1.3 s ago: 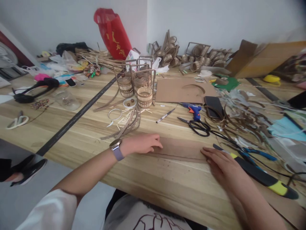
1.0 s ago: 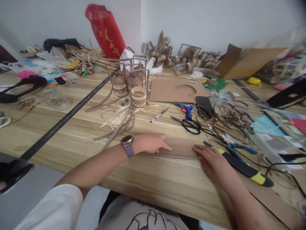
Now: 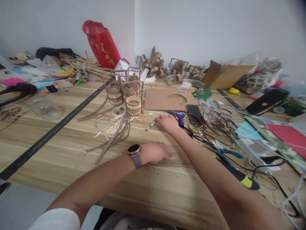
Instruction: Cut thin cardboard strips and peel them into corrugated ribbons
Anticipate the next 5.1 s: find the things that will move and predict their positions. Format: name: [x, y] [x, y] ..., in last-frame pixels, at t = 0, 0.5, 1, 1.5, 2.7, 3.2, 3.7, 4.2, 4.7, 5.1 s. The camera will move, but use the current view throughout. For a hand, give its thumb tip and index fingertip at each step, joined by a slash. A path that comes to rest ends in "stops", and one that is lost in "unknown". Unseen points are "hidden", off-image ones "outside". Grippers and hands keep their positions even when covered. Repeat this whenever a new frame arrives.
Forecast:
black and clear pen: [153, 125] [194, 120] [207, 176] [192, 174] [173, 176] [183, 174] [202, 186] [198, 182] [184, 177] [184, 178]
right hand: [156, 126]/[156, 121] [181, 122]/[181, 122] [189, 167]/[188, 168] [171, 166]/[170, 169] [157, 169]/[156, 170] [165, 166]/[165, 169] [196, 170]/[191, 161] [191, 169]/[185, 160] [183, 167]/[182, 161] [182, 167]/[182, 162]

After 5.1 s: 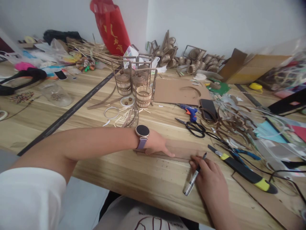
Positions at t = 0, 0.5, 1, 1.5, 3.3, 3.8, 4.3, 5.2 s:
black and clear pen: [196, 174] [196, 175] [195, 174] [172, 186] [167, 172] [159, 169] [183, 171] [208, 168]
left hand: [148, 148]/[173, 158] [148, 148]/[173, 158] [150, 144]/[171, 156] [149, 147]/[171, 157] [149, 148]/[168, 156] [174, 158]/[156, 154] unknown
right hand: [192, 163]/[191, 157] [192, 163]/[191, 157] [192, 163]/[192, 157] [160, 169]/[151, 160] [150, 160]/[150, 161] [144, 157]/[142, 157] [163, 158]/[163, 161] [200, 157]/[195, 155]

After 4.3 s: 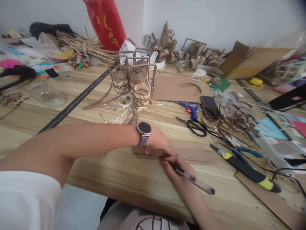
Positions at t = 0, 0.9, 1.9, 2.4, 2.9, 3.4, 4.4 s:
black and clear pen: [186, 175] [213, 170] [177, 131] stops
long narrow cardboard strip: [175, 153] [178, 154] [165, 136] [172, 132] stops
black and yellow utility knife: [246, 169] [246, 169] [246, 169] [236, 164] [222, 159] [210, 154] [209, 156]
right hand: [165, 161]/[165, 163] [202, 157]/[197, 155] [186, 131]/[186, 130] [228, 159]/[227, 154] [227, 142]/[210, 143] [208, 140]/[199, 138] [205, 144]/[198, 136]

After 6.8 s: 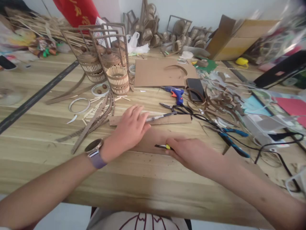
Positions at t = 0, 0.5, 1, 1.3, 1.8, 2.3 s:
black and yellow utility knife: [170, 148] [162, 149] [156, 148] [154, 148] [156, 149] [159, 152]
left hand: [148, 125]/[148, 116] [153, 131]/[152, 116] [153, 131]/[152, 117] stops
right hand: [168, 151]/[172, 152] [164, 151]/[167, 153] [162, 158]/[162, 157] [162, 164]/[160, 158] [168, 159]/[163, 156] [172, 156]/[166, 156]

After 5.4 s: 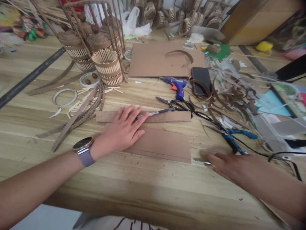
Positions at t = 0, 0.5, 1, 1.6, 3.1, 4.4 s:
black and yellow utility knife: hidden [181, 156] [153, 150] [150, 150] hidden [212, 162]

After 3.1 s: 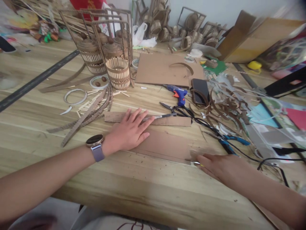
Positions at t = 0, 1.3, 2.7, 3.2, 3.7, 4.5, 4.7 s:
black and yellow utility knife: hidden [210, 166] [162, 154] [215, 166] [177, 149] [161, 155] [157, 154]
left hand: [148, 133]/[153, 118] [148, 133]/[153, 117] [149, 133]/[154, 117] [148, 133]/[154, 117] [143, 130]/[148, 116] [156, 135]/[160, 120] [157, 138]/[159, 120]

